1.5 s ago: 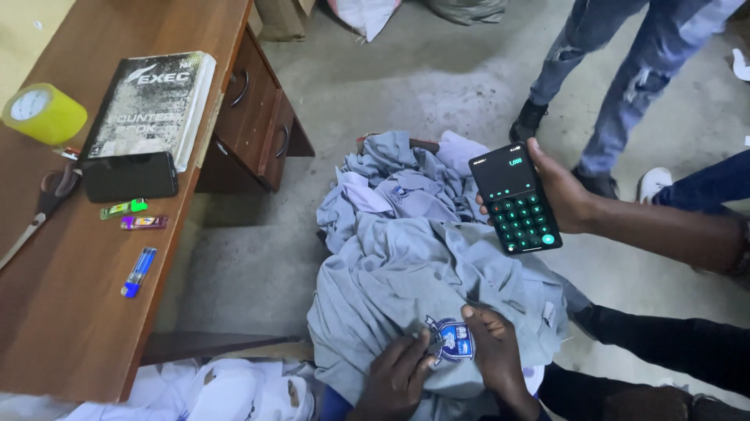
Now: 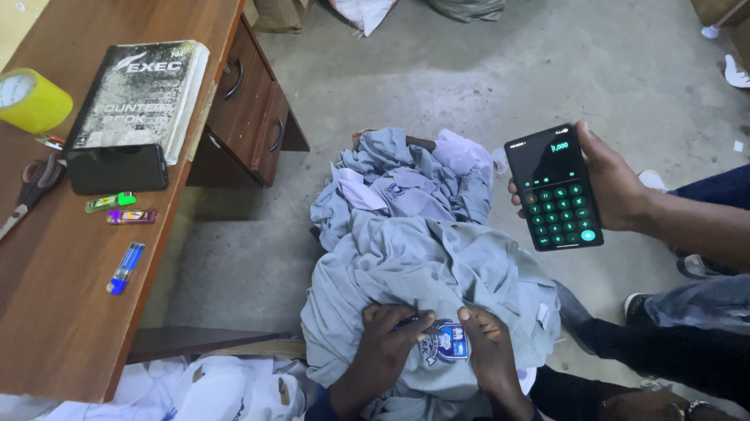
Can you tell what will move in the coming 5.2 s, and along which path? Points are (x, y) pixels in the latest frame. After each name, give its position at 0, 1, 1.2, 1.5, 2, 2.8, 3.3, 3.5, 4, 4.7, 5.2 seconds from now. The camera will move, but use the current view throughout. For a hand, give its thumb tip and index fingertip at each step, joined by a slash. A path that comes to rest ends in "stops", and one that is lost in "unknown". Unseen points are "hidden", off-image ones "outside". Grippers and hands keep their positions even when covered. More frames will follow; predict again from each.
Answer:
small thread snips: (410, 320) (418, 336) (419, 352) (430, 357) (432, 363) (433, 359) stops
left hand: (414, 332)/(431, 315) (426, 359)/(431, 334) (434, 369)/(436, 344) (439, 369)/(438, 345) (438, 374)/(440, 349) (440, 370)/(441, 345) (436, 370)/(443, 350) (435, 368)/(438, 341) (435, 370)/(439, 343) (438, 369)/(439, 341) (431, 363)/(434, 342)
right hand: (460, 310)/(450, 322) (456, 313)/(464, 336) (451, 314)/(462, 338) (452, 315)/(462, 337) (449, 315)/(458, 340) (450, 311)/(460, 338) (450, 311)/(459, 337) (452, 313)/(455, 335) (453, 313)/(455, 335) (451, 310)/(465, 341) (454, 311)/(460, 337)

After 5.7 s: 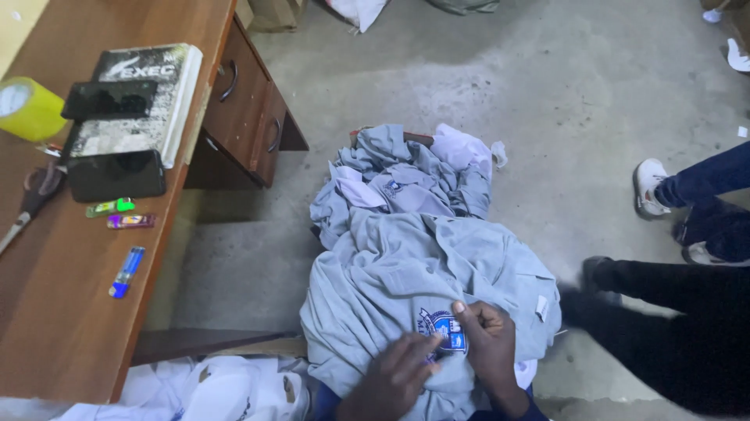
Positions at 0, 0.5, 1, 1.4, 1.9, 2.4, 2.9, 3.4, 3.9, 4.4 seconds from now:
small thread snips: (427, 353) (434, 404) (394, 314) (418, 332) (419, 334) (420, 335) (423, 337) (420, 331) stops
left hand: (438, 369)/(440, 351) (568, 334)/(569, 305) (405, 312)/(410, 289) (421, 348)/(422, 319) (420, 348)/(425, 317) (419, 349)/(427, 320) (422, 346)/(432, 322) (415, 345)/(422, 320) (411, 341)/(421, 319) (417, 345)/(425, 321)
right hand: (456, 305)/(461, 329) (461, 276)/(454, 307) (468, 295)/(457, 284) (445, 293)/(443, 314) (446, 294)/(444, 316) (448, 292)/(440, 311) (447, 293)/(445, 316) stops

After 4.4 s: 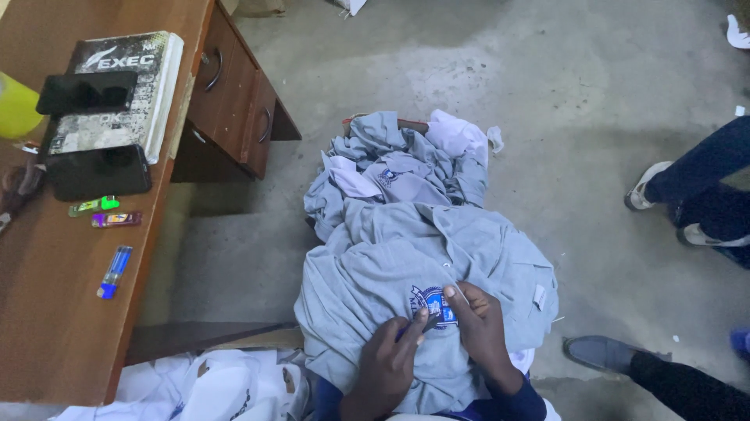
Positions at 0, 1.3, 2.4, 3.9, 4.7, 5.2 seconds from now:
small thread snips: (422, 324) (413, 307) (418, 306) (420, 291) (411, 326) (412, 310)
left hand: (416, 338)/(423, 314) (414, 314)/(439, 312) (417, 311)/(443, 307) (420, 304)/(421, 275) (413, 336)/(422, 305) (407, 321)/(410, 292)
right hand: (446, 287)/(444, 311) (449, 291)/(444, 308) (456, 285)/(452, 313) (459, 269)/(454, 276) (427, 293)/(432, 303) (448, 290)/(437, 284)

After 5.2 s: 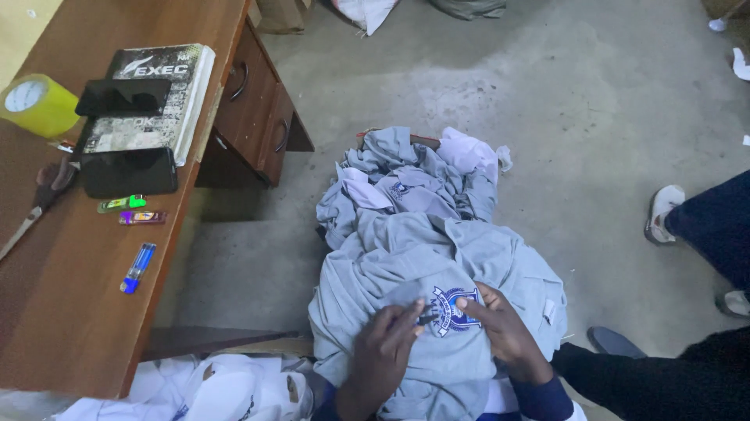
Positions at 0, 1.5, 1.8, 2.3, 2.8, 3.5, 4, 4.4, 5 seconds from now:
left hand: (417, 330)/(421, 302) (417, 319)/(418, 295) (419, 329)/(425, 306) (419, 326)/(424, 301) (432, 330)/(428, 301) (429, 329)/(424, 299) (428, 332)/(425, 302) (429, 332)/(425, 303) (418, 329)/(425, 304)

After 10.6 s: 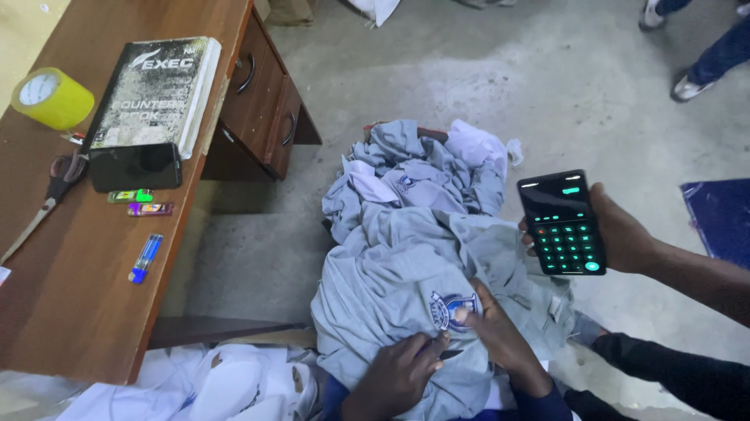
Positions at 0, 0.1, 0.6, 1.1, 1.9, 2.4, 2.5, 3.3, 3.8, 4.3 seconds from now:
small thread snips: (444, 354) (443, 357) (412, 336) (421, 336) (417, 322) (420, 326) (427, 338) (427, 332) (421, 333) (418, 333)
left hand: (439, 363)/(448, 337) (438, 365)/(447, 339) (422, 346)/(428, 322) (420, 345)/(438, 328) (416, 328)/(420, 306) (417, 334)/(423, 309) (424, 347)/(429, 321) (427, 345)/(424, 317) (419, 341)/(432, 320) (420, 339)/(428, 318)
right hand: (451, 316)/(455, 279) (442, 321)/(448, 284) (452, 303)/(449, 282) (451, 300)/(450, 278) (449, 305)/(445, 282) (451, 305)/(447, 284) (451, 302)/(446, 283) stops

